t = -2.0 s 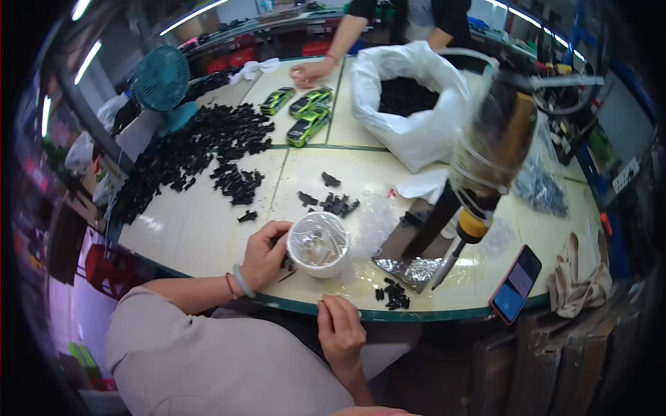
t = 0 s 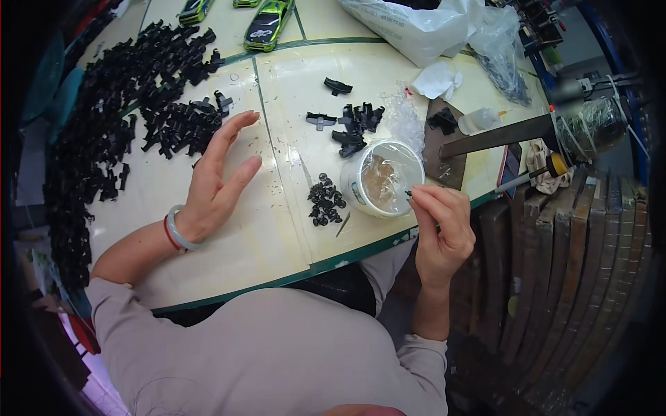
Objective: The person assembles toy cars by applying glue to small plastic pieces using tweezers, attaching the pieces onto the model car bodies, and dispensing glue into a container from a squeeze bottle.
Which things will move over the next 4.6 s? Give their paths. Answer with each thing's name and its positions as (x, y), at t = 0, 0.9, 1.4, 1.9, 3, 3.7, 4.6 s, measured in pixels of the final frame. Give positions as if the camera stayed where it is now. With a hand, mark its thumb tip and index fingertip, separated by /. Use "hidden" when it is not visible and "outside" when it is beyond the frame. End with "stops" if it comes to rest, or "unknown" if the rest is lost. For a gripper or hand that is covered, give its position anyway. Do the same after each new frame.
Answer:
long black plastic part: (321, 121) (334, 143) (325, 200) (319, 186) (319, 167) (338, 198) (339, 213)
tiny black plastic piece: (409, 193) (418, 203) (425, 199) (435, 196) (404, 183) (366, 201) (350, 201)
left hand: (253, 160)/(250, 114) (315, 144)/(321, 138) (322, 205)/(340, 192) (315, 186)/(331, 174) (314, 169)/(327, 156) (326, 197)/(342, 186) (332, 213)/(345, 205)
right hand: (414, 202)/(421, 191) (413, 210)/(423, 198) (424, 208)/(428, 191) (448, 207)/(441, 184) (410, 193)/(413, 174) (368, 210)/(371, 187) (359, 217)/(355, 194)

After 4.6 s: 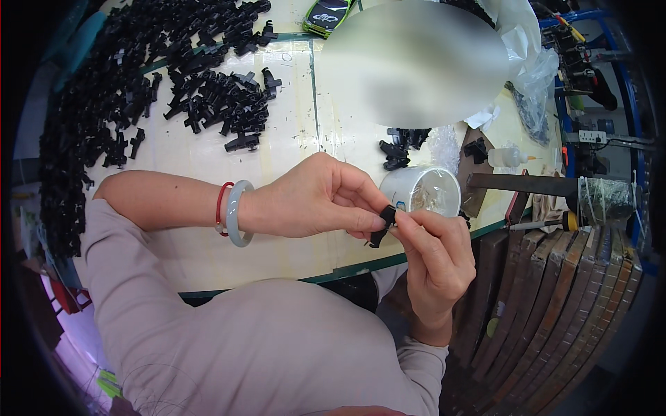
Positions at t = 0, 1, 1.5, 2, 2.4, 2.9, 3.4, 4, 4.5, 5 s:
long black plastic part: (382, 226) (172, 154) (164, 151) stops
left hand: (374, 225)/(385, 217) (177, 139)/(172, 136) unknown
right hand: (397, 232)/(405, 212) (327, 226)/(321, 209) (328, 218)/(322, 206) (328, 250)/(329, 239) (331, 255)/(331, 246) (330, 249)/(332, 246) (333, 230)/(335, 228) (307, 238)/(318, 222) (283, 224)/(299, 192) (393, 270)/(400, 256)

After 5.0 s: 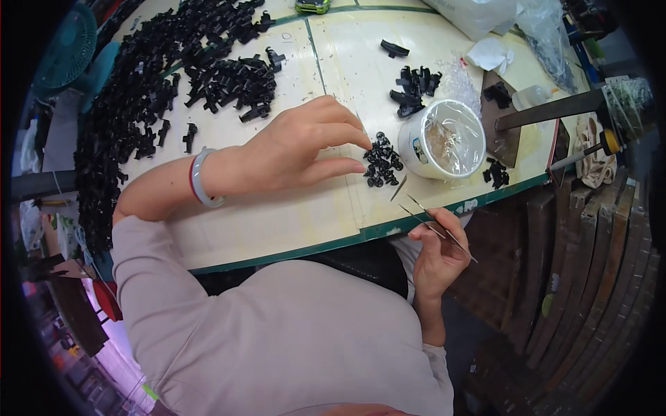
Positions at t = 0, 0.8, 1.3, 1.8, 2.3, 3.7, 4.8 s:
curved black tweezers: (439, 231) (424, 234) (425, 233) (428, 230) (552, 289) (566, 287) (558, 215)
tiny black plastic piece: hidden (361, 191) (368, 186) (376, 181) (355, 152) (364, 88) hidden
squeeze bottle with orange nozzle: (532, 98) (532, 98) (532, 98) (532, 98) (532, 98) (567, 273) (534, 196)
left hand: (353, 170)/(366, 147) (353, 202)/(362, 182) (357, 188)/(366, 181) (359, 180)/(368, 175) (344, 146)/(360, 145) (357, 87)/(372, 85) (377, 40)/(369, 32)
right hand: (427, 232)/(433, 216) (406, 236)/(418, 221) (420, 237)/(423, 219) (416, 234)/(429, 219) (549, 265)/(548, 248) (562, 285)/(567, 256) (538, 228)/(530, 195)

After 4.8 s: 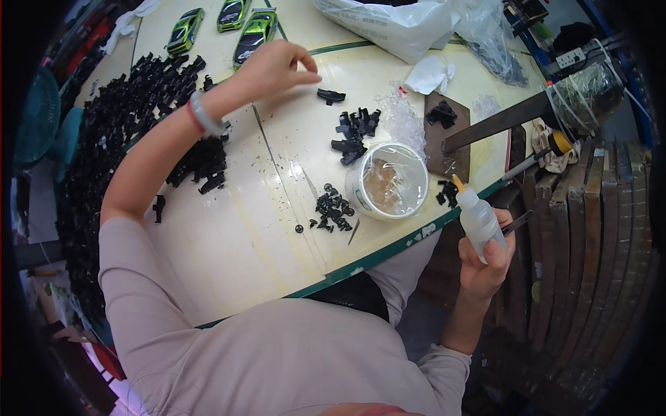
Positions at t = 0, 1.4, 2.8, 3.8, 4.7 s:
curved black tweezers: (516, 223) (515, 181) (510, 180) hidden (516, 229)
squeeze bottle with orange nozzle: (480, 222) (448, 202) (447, 200) hidden (479, 235)
left hand: (315, 85)/(307, 78) (325, 236)/(317, 225) (305, 178)/(312, 207) (305, 178)/(310, 206) (287, 170)/(314, 157)
right hand: (495, 242)/(486, 208) (467, 213)/(472, 191) (464, 209)/(469, 189) unknown

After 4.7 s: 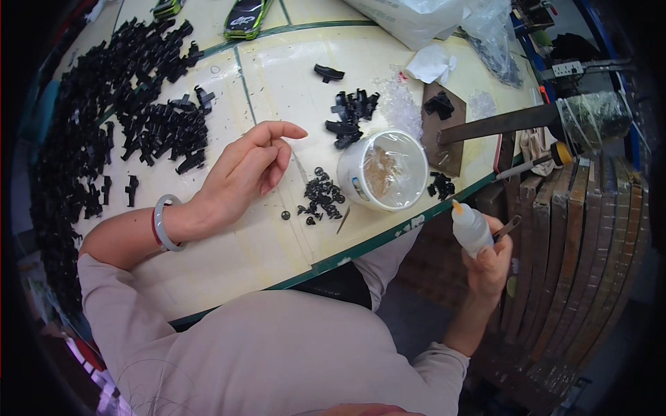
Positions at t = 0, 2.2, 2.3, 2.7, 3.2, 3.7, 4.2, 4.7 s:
curved black tweezers: (507, 228) hidden hidden (404, 272) (378, 256) (366, 254) (346, 270) (349, 261)
squeeze bottle with orange nozzle: (472, 231) hidden hidden (476, 103) stops
tiny black steering wheel: hidden hidden hidden (320, 218) (311, 200) (314, 207) (321, 206) (326, 208)
left hand: (276, 152)/(305, 139) (331, 189)/(345, 176) (329, 190)/(345, 176) (306, 215)/(328, 209) (300, 199)/(316, 196) (300, 202)/(314, 208) (305, 196)/(320, 208) (308, 198)/(328, 204)
right hand: (482, 251)/(469, 217) (529, 277)/(508, 249) (512, 273)/(502, 248) (382, 276)/(407, 262) (348, 256)/(372, 245) (340, 260)/(365, 248) (321, 266)/(341, 267) (328, 261)/(345, 263)

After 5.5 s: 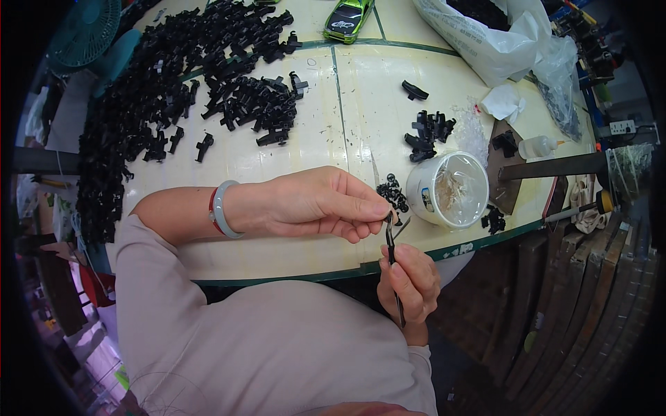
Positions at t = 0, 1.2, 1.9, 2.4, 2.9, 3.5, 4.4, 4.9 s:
curved black tweezers: (393, 266) (458, 237) (461, 238) (499, 243) (473, 244) (480, 262) (287, 167) (272, 167)
tiny black steering wheel: (390, 214) (457, 194) (459, 192) (475, 200) (466, 191) (467, 213) (223, 144) (214, 152)
green toy car: (349, 19) (354, 13) (364, 23) (335, 30) (379, 41) (347, 139) (239, 210) (237, 209)
left hand: (378, 206)/(387, 222) (348, 28)/(364, 9) (390, 33)/outside (360, 27)/outside (377, 55)/(396, 14) (337, 199)/(368, 105) (243, 240)/(252, 219) (243, 238)/(252, 231)
right hand: (375, 262)/(391, 267) (456, 251)/(459, 236) (457, 251)/(461, 234) (486, 239)/(501, 236) (465, 235)/(471, 233) (462, 256)/(480, 264) (261, 165)/(264, 146) (248, 166)/(254, 148)

